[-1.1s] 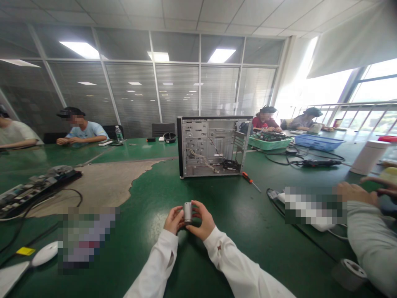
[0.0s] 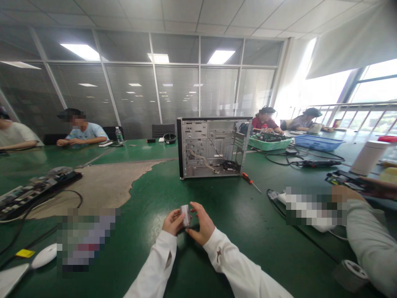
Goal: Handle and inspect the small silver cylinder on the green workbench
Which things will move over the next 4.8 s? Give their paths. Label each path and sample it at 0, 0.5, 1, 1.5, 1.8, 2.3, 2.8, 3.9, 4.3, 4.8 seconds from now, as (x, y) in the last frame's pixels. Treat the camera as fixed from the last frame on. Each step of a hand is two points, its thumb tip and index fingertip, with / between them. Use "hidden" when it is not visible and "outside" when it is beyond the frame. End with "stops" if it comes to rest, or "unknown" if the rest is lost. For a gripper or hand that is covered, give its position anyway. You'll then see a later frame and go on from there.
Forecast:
small silver cylinder: (185, 215) (186, 216) (187, 218) (188, 215) (187, 215) (188, 214) (190, 218) (192, 215) (195, 215) (193, 221)
left hand: (185, 214)/(182, 211) (184, 214)/(187, 211) (185, 213)/(192, 212) (193, 218)/(193, 213) (193, 218)/(191, 215) (188, 213)/(184, 212) (187, 215)/(188, 211) (188, 214)/(189, 212) (196, 226)/(195, 210) (196, 228)/(197, 210)
right hand: (191, 231)/(191, 204) (190, 232)/(191, 205) (189, 234)/(192, 205) (193, 233)/(190, 206) (193, 232)/(189, 206) (191, 230)/(192, 204) (191, 233)/(192, 204) (193, 215)/(198, 204) (198, 209)/(194, 210) (196, 210)/(191, 210)

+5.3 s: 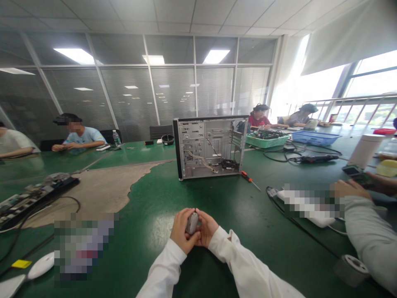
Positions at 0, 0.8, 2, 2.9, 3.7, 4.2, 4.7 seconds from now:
small silver cylinder: (192, 223) (197, 222) (190, 223) (190, 224) (189, 223) (189, 222) (184, 220)
left hand: (199, 233)/(195, 212) (197, 234)/(194, 210) (186, 219)/(184, 210) (181, 218)/(179, 209) (194, 227)/(191, 218) (193, 228)/(190, 218) (187, 223)/(184, 215)
right hand: (197, 210)/(189, 218) (200, 211)/(191, 221) (200, 210)/(199, 207) (197, 214)/(195, 211) (194, 222)/(190, 219) (201, 211)/(198, 211) (208, 214)/(206, 214)

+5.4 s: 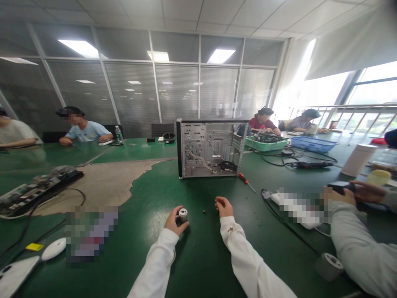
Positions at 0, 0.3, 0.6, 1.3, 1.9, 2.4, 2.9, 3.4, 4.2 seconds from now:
small silver cylinder: (183, 216) (183, 216) (183, 215) (191, 219) (294, 272) (351, 285) (328, 264) stops
left hand: (186, 222)/(182, 208) (186, 221)/(182, 209) (187, 222)/(182, 210) (189, 227)/(191, 215) (189, 224)/(192, 213) (188, 226)/(192, 217) stops
right hand: (217, 202)/(216, 198) (219, 203)/(218, 200) (213, 210)/(212, 205) (192, 227)/(189, 213) (295, 282)/(300, 263) (345, 285)/(358, 278) (321, 266)/(338, 254) (219, 240)/(213, 220) (224, 235)/(218, 237)

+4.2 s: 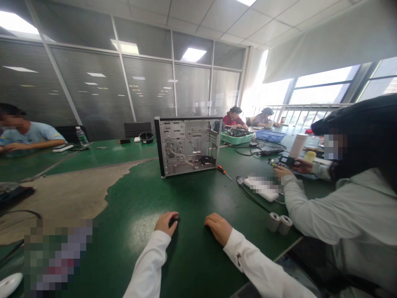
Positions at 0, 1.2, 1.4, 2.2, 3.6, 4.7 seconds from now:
small silver cylinder: (284, 225) (284, 225) (284, 225) (285, 225) (262, 209) (177, 212)
left hand: (175, 222)/(178, 215) (175, 222)/(178, 216) (174, 222)/(178, 215) (174, 222)/(178, 216) (175, 221)/(178, 215) (170, 216)/(171, 206)
right hand: (210, 223)/(205, 226) (288, 218)/(287, 215) (285, 217)/(286, 215) (282, 224)/(283, 212) (263, 211)/(259, 202) (180, 223)/(177, 200)

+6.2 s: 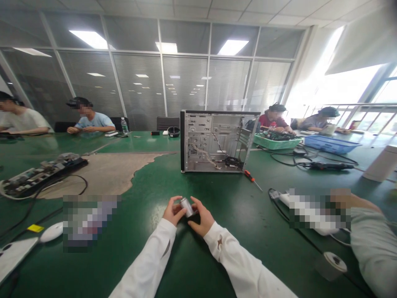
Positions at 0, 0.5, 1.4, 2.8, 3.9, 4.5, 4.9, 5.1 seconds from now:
small silver cylinder: (187, 207) (186, 206) (191, 206) (191, 206) (189, 205) (195, 200) (194, 201) (194, 203)
left hand: (187, 209)/(181, 199) (183, 203)/(183, 200) (182, 204)/(186, 207) (191, 217)/(184, 197) (183, 207)/(183, 201) (186, 211)/(184, 197) stops
right hand: (192, 223)/(192, 198) (191, 221)/(192, 199) (193, 214)/(194, 202) (197, 205)/(193, 214) (194, 216)/(192, 204) (201, 203)/(204, 201) (202, 200)/(198, 206) (201, 200)/(196, 211)

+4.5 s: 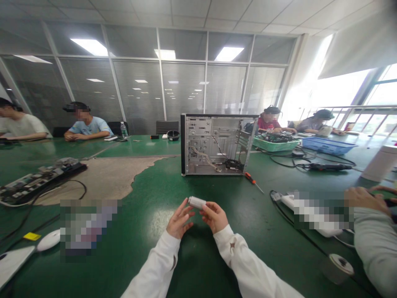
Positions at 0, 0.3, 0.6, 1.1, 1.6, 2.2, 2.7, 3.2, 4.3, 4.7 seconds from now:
small silver cylinder: (197, 203) (197, 205) (196, 206) (189, 212) (186, 211) (192, 210) (198, 201) (193, 207) (188, 210) (189, 213)
left hand: (188, 215)/(186, 201) (190, 216)/(186, 200) (190, 216)/(186, 200) (185, 211)/(183, 205) (182, 209)/(186, 208) (185, 210)/(185, 207) (188, 214)/(187, 202) (189, 214)/(185, 201) (192, 219)/(184, 205) (191, 219)/(187, 204)
right hand: (204, 206)/(206, 205) (204, 203)/(201, 209) (203, 203)/(199, 215) (196, 210)/(192, 225) (197, 220)/(195, 211) (199, 219)/(195, 203) (205, 204)/(206, 200) (201, 204)/(200, 217) (192, 222)/(194, 212) (193, 221)/(192, 212)

